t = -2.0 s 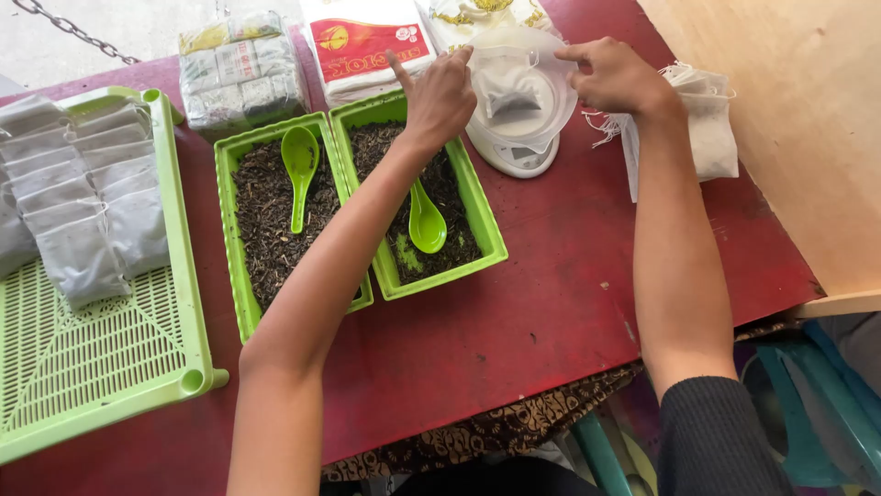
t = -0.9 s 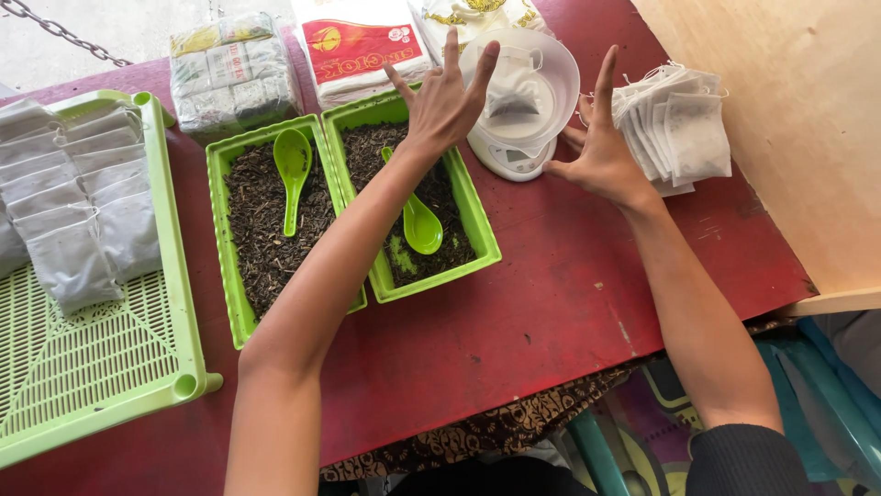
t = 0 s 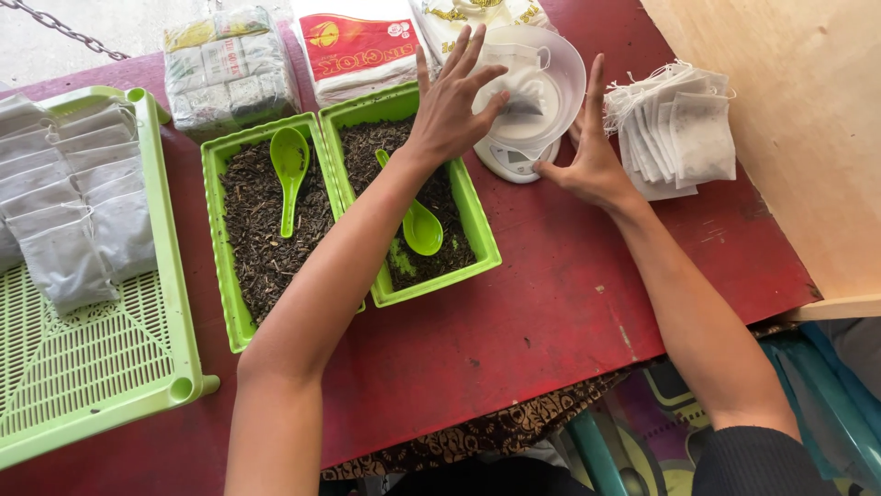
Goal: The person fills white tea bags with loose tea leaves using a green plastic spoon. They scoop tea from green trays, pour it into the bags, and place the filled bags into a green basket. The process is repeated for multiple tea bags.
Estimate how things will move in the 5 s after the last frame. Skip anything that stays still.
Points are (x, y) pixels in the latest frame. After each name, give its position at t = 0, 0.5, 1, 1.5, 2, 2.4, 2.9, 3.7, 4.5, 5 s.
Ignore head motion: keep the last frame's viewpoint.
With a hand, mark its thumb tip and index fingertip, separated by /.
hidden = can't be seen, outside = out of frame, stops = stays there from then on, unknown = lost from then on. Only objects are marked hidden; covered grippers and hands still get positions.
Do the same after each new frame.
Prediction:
left hand: (510, 96)/(511, 75) (509, 98)/(508, 82) (509, 94)/(508, 78) (502, 83)/(504, 71) (497, 77)/(501, 73) (497, 80)/(499, 71) (505, 95)/(500, 91) (507, 98)/(473, 36) (497, 88)/(482, 81) (500, 80)/(490, 76)
right hand: (532, 162)/(602, 57) (524, 164)/(598, 58) (535, 161)/(607, 58) (595, 138)/(606, 53) (600, 135)/(599, 58) (586, 134)/(575, 74) (574, 116)/(564, 91) (529, 68)/(542, 66) (506, 102)/(508, 72) (518, 85)/(524, 76)

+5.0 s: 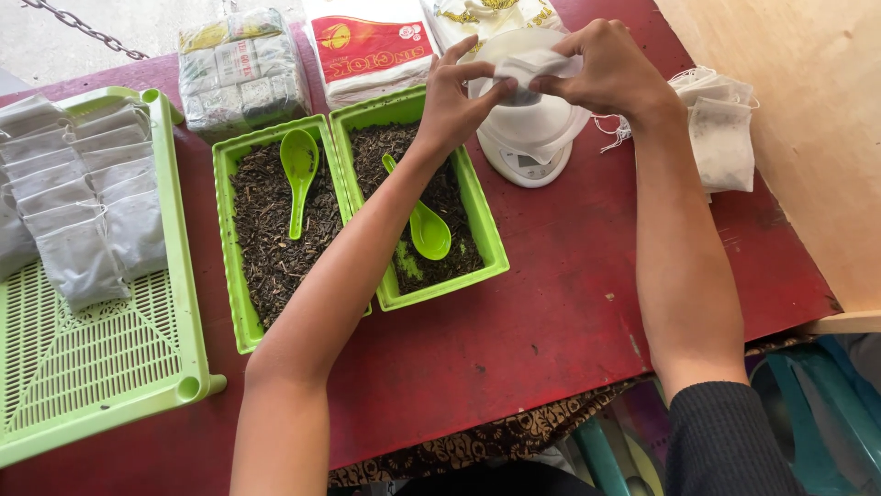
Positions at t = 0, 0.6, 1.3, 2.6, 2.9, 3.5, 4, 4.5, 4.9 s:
filled white tea bag: (523, 79) (529, 83) (535, 83) (528, 87) (529, 86) (530, 85) (533, 87) (534, 97) (533, 95)
left hand: (516, 83)/(506, 79) (517, 94)/(506, 85) (516, 93)/(506, 85) (524, 101)/(511, 93) (519, 97)/(505, 85) (519, 96)/(510, 84) (515, 105)/(509, 89) (526, 112)/(514, 93) (516, 111)/(507, 96)
right hand: (534, 89)/(540, 79) (551, 92)/(549, 78) (560, 95)/(560, 87) (548, 93)/(551, 85) (565, 87)/(565, 87) (557, 92)/(559, 86) (557, 97)/(573, 96) (534, 117)/(538, 88) (547, 110)/(543, 84)

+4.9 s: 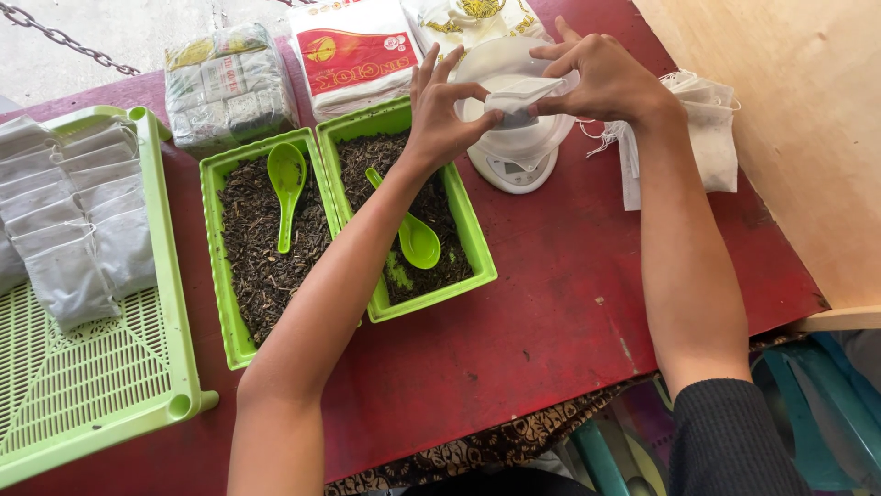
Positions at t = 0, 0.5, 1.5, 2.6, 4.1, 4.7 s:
filled white tea bag: (518, 101) (518, 100) (516, 91) (517, 92) (179, 184) outside
left hand: (502, 117)/(492, 103) (503, 116)/(493, 103) (499, 112)/(491, 98) (497, 97)/(494, 89) (263, 183)/(261, 162) (84, 240)/(93, 218)
right hand: (531, 116)/(527, 90) (527, 117)/(524, 89) (532, 114)/(527, 76) (544, 92)/(536, 64) (282, 156)/(298, 160) (82, 223)/(79, 181)

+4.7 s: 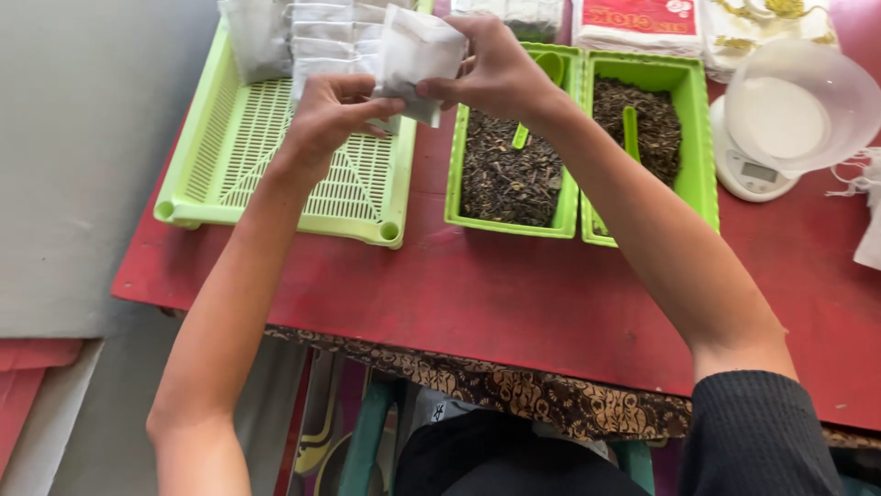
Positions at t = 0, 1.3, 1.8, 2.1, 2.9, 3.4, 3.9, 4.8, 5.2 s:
filled white tea bag: (417, 63) (368, 134) (368, 132) (367, 134) (374, 135) (365, 139) (356, 144) stops
stack of empty white tea bags: (869, 207) (869, 207) (869, 207) (869, 207) (869, 207) (869, 207) (869, 207) (869, 207) outside
left hand: (403, 108)/(405, 93) (361, 165)/(358, 159) (364, 164)/(361, 136) (365, 166)/(364, 142) (375, 163)/(374, 131) (438, 124)/(442, 104) (709, 96)/(716, 100) outside outside
right hand: (411, 93)/(419, 59) (385, 116)/(370, 102) (383, 119)/(376, 114) (373, 142)/(376, 131) (387, 133)/(394, 114) (503, 139)/(503, 132) (684, 126)/(684, 134) outside outside

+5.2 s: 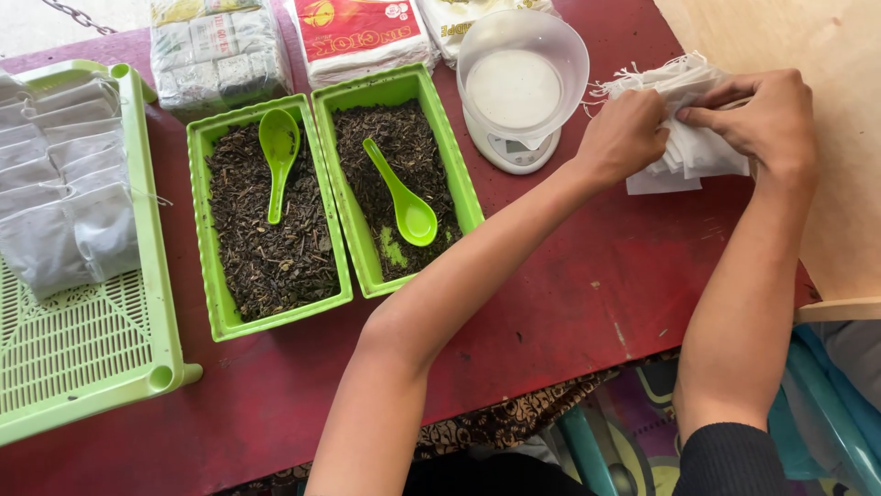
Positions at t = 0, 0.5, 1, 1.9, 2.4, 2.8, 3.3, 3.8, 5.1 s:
empty white tea bag: (709, 141) (687, 130) (689, 125) (462, 71) (365, 92) (365, 108) (377, 106) (381, 125) (359, 95)
stack of empty white tea bags: (679, 127) (660, 110) (644, 90) (621, 113) stops
left hand: (654, 131)/(639, 130) (647, 124)/(645, 114) (651, 133)/(636, 131) (451, 72)/(450, 77) (383, 97)/(352, 104) (391, 111)/(351, 119) (369, 108)/(377, 85) (369, 109)/(372, 96) (349, 86)/(339, 74)
right hand: (678, 117)/(697, 106) (665, 107)/(713, 68) (696, 101)/(722, 82) (477, 66)/(509, 3) (381, 93)/(396, 49) (394, 118)/(364, 93) (404, 110)/(395, 110) (408, 151)/(423, 146) (417, 127)/(417, 99)

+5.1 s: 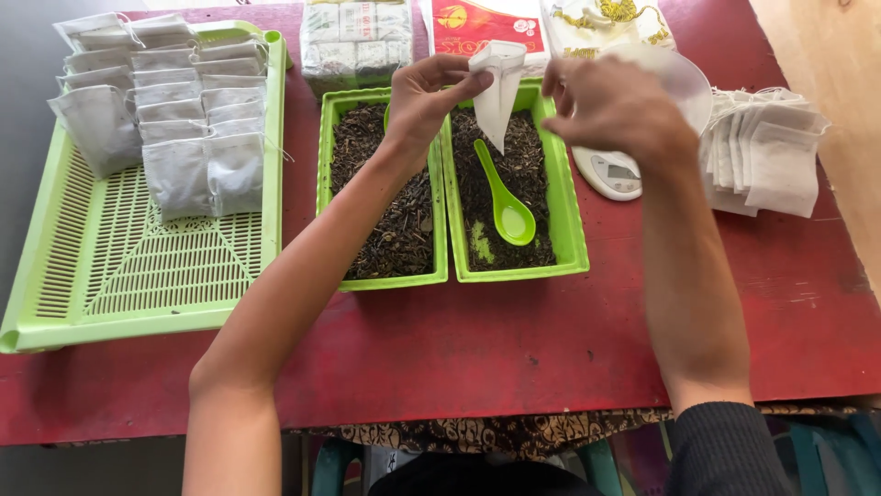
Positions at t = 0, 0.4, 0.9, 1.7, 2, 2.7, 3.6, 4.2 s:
empty white tea bag: (497, 91) (479, 71) (484, 105) (464, 66) (474, 61) (479, 92) (429, 79) (442, 88)
green plastic spoon: (505, 203) (505, 203) (505, 203) (505, 203) (515, 187) (541, 75) (535, 87) (530, 93)
left hand: (490, 81)/(481, 69) (458, 62)/(463, 45) (467, 84)/(474, 73) (445, 54)/(437, 53) (453, 55)/(451, 47) (465, 80)/(464, 71) (409, 69)/(412, 70) (429, 77)/(431, 73)
right hand: (543, 130)/(545, 103) (522, 124)/(513, 112) (511, 89)/(517, 71) (484, 186)/(516, 177) (493, 167)/(519, 159) (544, 50)/(549, 49) (539, 56)/(560, 61) (524, 70)/(537, 80)

